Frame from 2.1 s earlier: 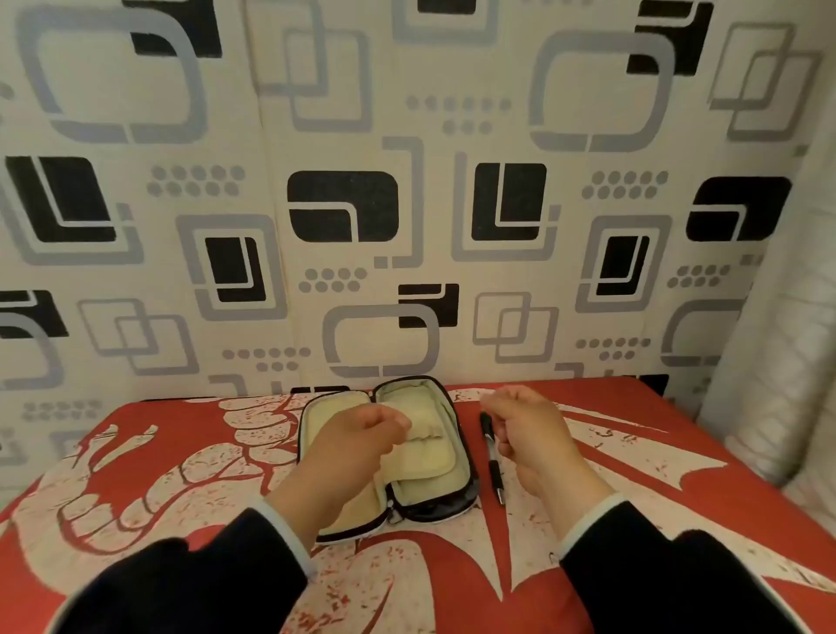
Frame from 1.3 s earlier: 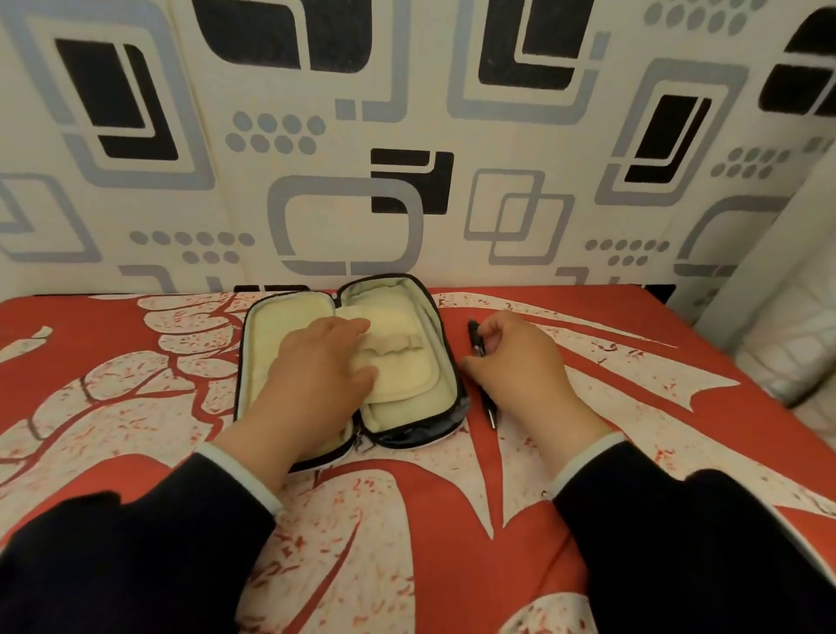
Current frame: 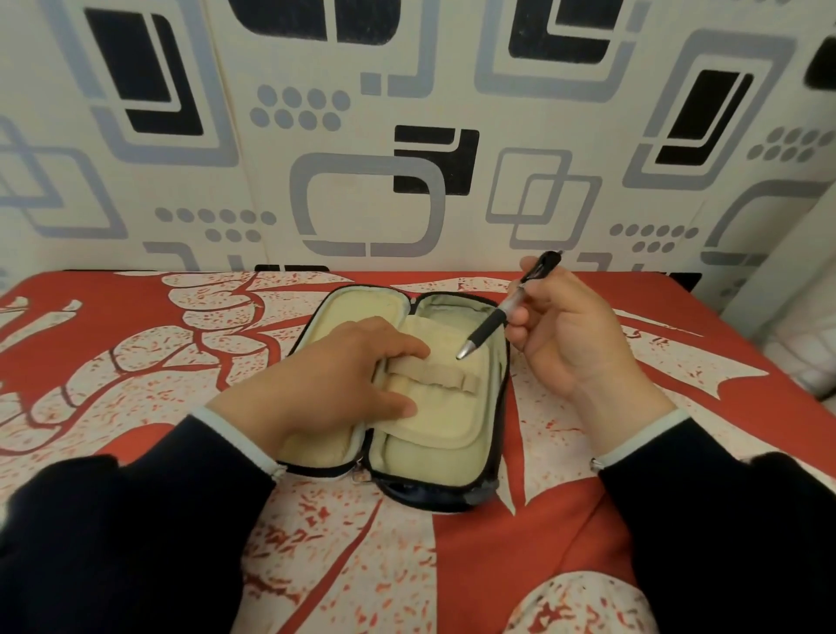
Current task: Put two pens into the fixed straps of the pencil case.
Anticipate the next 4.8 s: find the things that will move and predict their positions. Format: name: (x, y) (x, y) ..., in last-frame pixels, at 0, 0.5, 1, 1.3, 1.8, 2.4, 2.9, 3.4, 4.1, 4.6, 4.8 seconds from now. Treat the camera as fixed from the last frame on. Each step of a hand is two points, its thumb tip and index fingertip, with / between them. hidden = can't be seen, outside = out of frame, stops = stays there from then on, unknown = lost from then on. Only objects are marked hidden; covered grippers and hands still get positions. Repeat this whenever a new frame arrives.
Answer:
black ballpoint pen: (509, 303) (494, 312) (483, 321) (479, 328) (459, 346) (443, 359) (450, 364) (444, 379) (441, 391) (442, 406) (441, 415)
Avengers zip pencil case: (395, 392) (401, 415) (402, 419) (402, 419) (415, 434) stops
left hand: (420, 401)/(441, 345) (419, 376)/(442, 362) (423, 373)/(420, 380) (421, 368)/(427, 380) (434, 381)/(438, 393) stops
right hand: (521, 287)/(520, 263) (511, 292)/(522, 260) (499, 308)/(513, 273) (490, 316)/(503, 268) (461, 306)/(477, 265) (437, 333)/(453, 282) (430, 331)/(458, 278) (425, 351)/(434, 283) (447, 358)/(432, 301) (455, 364)/(434, 318) (450, 360)/(430, 326)

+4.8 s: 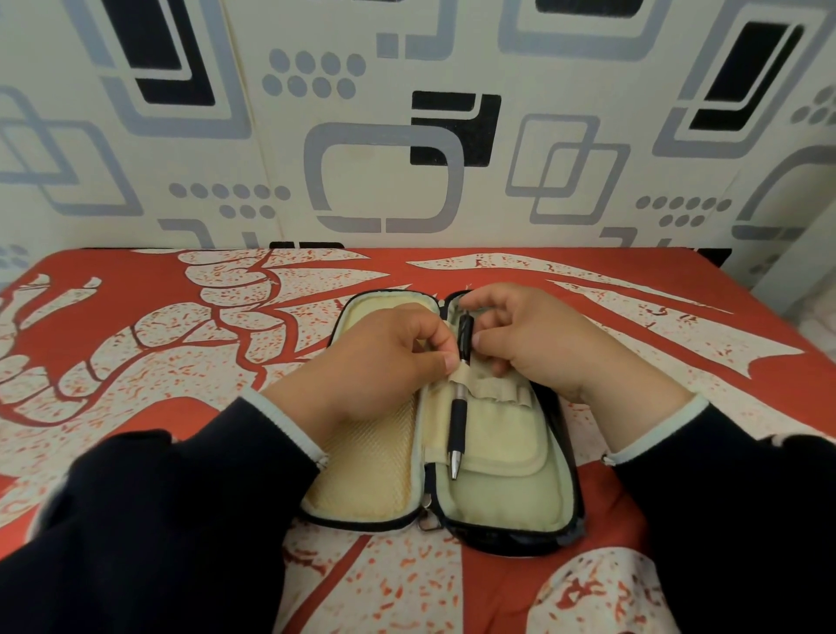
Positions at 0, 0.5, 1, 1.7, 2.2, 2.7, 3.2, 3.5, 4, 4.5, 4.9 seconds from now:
black ballpoint pen: (461, 391) (460, 395) (461, 401) (461, 412) (460, 414) (461, 418) (464, 429) (464, 431) (460, 434) (470, 419) (470, 404)
Avengers zip pencil case: (438, 416) (437, 416) (437, 416) (439, 415) (442, 413) (442, 412) (444, 408) (443, 409) (440, 408) (444, 399) (435, 389)
left hand: (455, 356)/(458, 365) (456, 363)/(456, 369) (454, 358)/(459, 366) (452, 349)/(457, 360) (449, 340)/(451, 350) (454, 352)/(455, 359) (459, 354)/(460, 359) (467, 352)/(462, 349) (466, 466)/(502, 420) (479, 464)/(510, 444) (474, 445)/(503, 426)
right hand: (470, 336)/(449, 302) (455, 322)/(452, 306) (449, 321)/(453, 309) (446, 334)/(446, 315) (453, 330)/(440, 316) (466, 388)/(435, 296) (471, 368)/(446, 314) (478, 348)/(447, 309) (483, 333)/(458, 305) (496, 318)/(473, 306) (495, 374)/(489, 383)

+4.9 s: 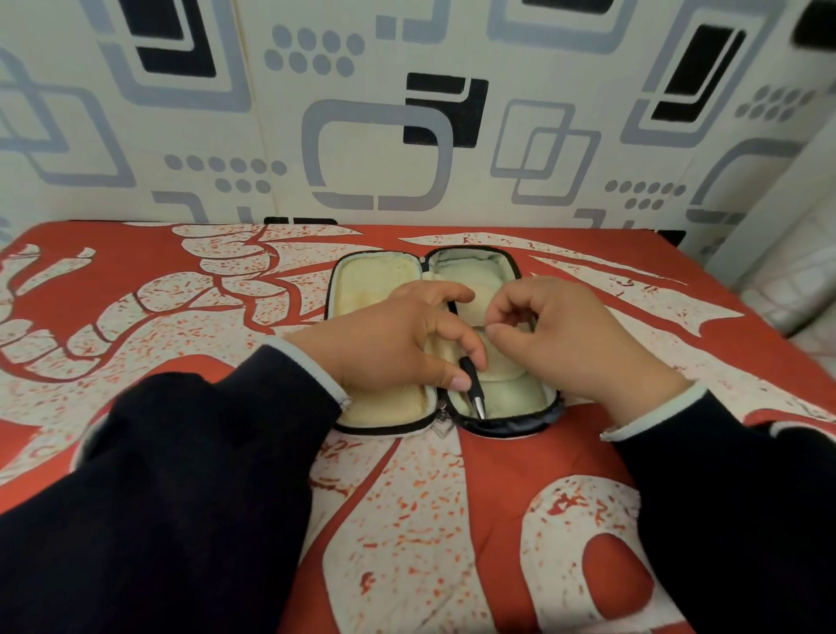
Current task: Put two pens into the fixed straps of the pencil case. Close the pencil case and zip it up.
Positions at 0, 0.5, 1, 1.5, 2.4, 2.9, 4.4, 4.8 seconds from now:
black ballpoint pen: (465, 358) (458, 348) (465, 350) (465, 339) (465, 339) hidden hidden hidden
Avengers zip pencil case: (438, 340) (424, 336) (422, 336) (433, 333) (461, 322) (452, 290) (309, 201) (320, 186)
left hand: (473, 387)/(499, 369) (469, 377)/(491, 360) (469, 363)/(489, 328) (369, 276)/(324, 234) (350, 199)/(404, 243) (400, 270)/(414, 270) (294, 189)/(314, 182) (316, 181)/(333, 176)
right hand: (489, 327)/(485, 334) (478, 421)/(476, 411) (479, 396)/(483, 402) (516, 319)/(528, 286) (525, 309)/(530, 261) (503, 270)/(519, 232) (394, 309)/(399, 320) (373, 301)/(383, 300)

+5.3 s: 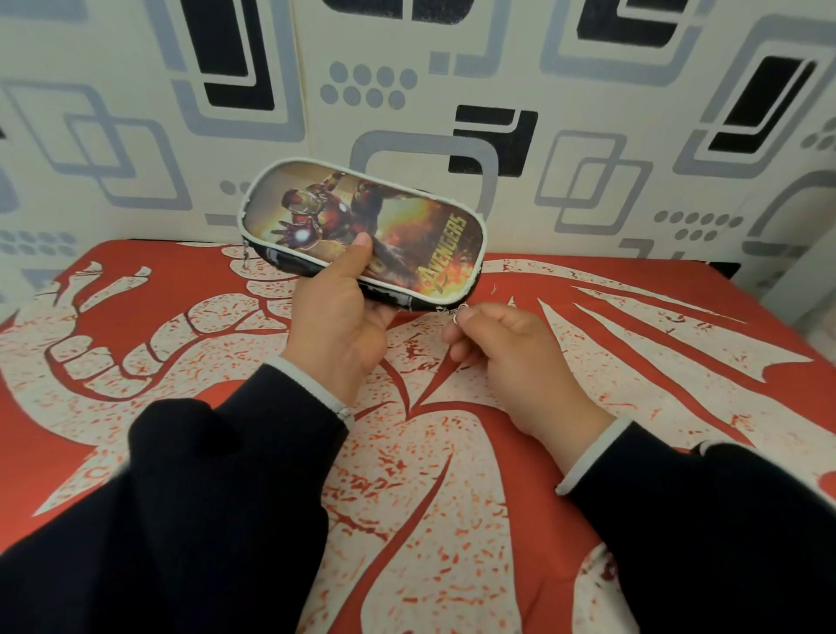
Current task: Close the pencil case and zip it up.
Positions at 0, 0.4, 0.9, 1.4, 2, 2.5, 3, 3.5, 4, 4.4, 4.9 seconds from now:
Avengers zip pencil case: (363, 237) (365, 235) (373, 240) (405, 251) (420, 260) (426, 258) (423, 254) (423, 255) (442, 253) (458, 255) (478, 268)
left hand: (376, 240)/(375, 228) (379, 241)/(374, 230) (387, 251)/(381, 242) (410, 261)/(411, 256) (412, 260)/(420, 253) (440, 271)/(434, 245) (424, 266)/(402, 230) (423, 262)/(395, 226) (439, 275)/(428, 227) (449, 280)/(445, 230) (462, 292)/(474, 241)
right hand: (458, 307)/(440, 339) (477, 299)/(478, 326) (510, 286)/(509, 307) (540, 278)/(536, 290) (544, 270)/(545, 292) (497, 300)/(492, 318) (479, 309)/(492, 274) (480, 301)/(493, 290) (516, 270)/(516, 283) (529, 265)/(524, 274) (548, 259)/(538, 268)

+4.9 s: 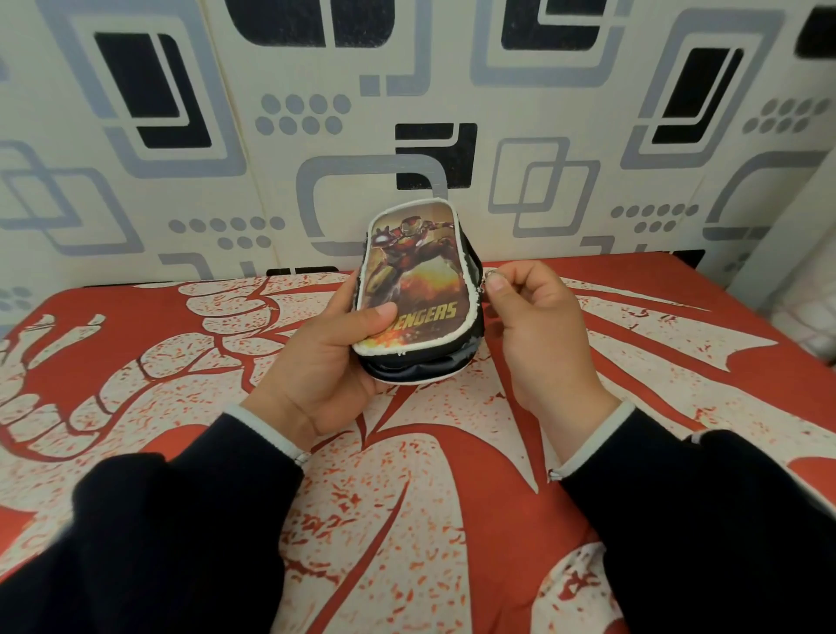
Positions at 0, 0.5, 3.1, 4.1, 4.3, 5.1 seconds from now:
Avengers zip pencil case: (419, 288) (422, 288) (425, 431) (394, 380) (391, 378) (383, 366)
left hand: (403, 315)/(416, 260) (404, 318)/(418, 261) (429, 358)/(458, 319) (386, 317)/(396, 283) (384, 313)/(393, 280) (371, 304)/(375, 273)
right hand: (489, 272)/(479, 282) (485, 272)/(475, 283) (503, 292)/(467, 288) (503, 256)/(492, 260) (499, 257)/(487, 263) (476, 281)/(465, 286)

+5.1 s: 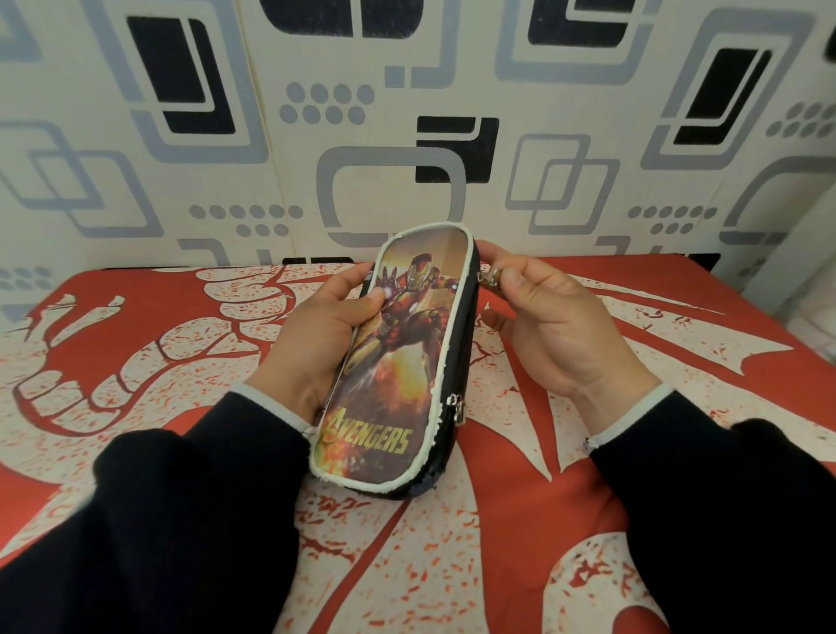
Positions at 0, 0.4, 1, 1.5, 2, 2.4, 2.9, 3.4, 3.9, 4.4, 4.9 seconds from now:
Avengers zip pencil case: (401, 356) (397, 351) (396, 348) (391, 341) (391, 336) (387, 332) (385, 327) (384, 326) (385, 318) (393, 288) (410, 311)
left hand: (389, 294)/(394, 264) (382, 292)/(386, 264) (380, 291)/(382, 263) (372, 288)/(372, 261) (366, 284)/(361, 257) (358, 284)/(352, 257) (351, 280)/(343, 256) (350, 280)/(340, 256) (338, 277)/(331, 253) (351, 254)/(368, 238) (348, 250)/(361, 240)
right hand: (498, 274)/(487, 278) (479, 288)/(466, 291) (476, 295)/(458, 301) (465, 307)/(459, 317) (460, 316)/(451, 322) (457, 322)/(447, 330) (455, 326)/(446, 333) (456, 329)/(447, 333) (449, 319)/(437, 308) (439, 345)/(438, 280) (436, 341)/(429, 302)

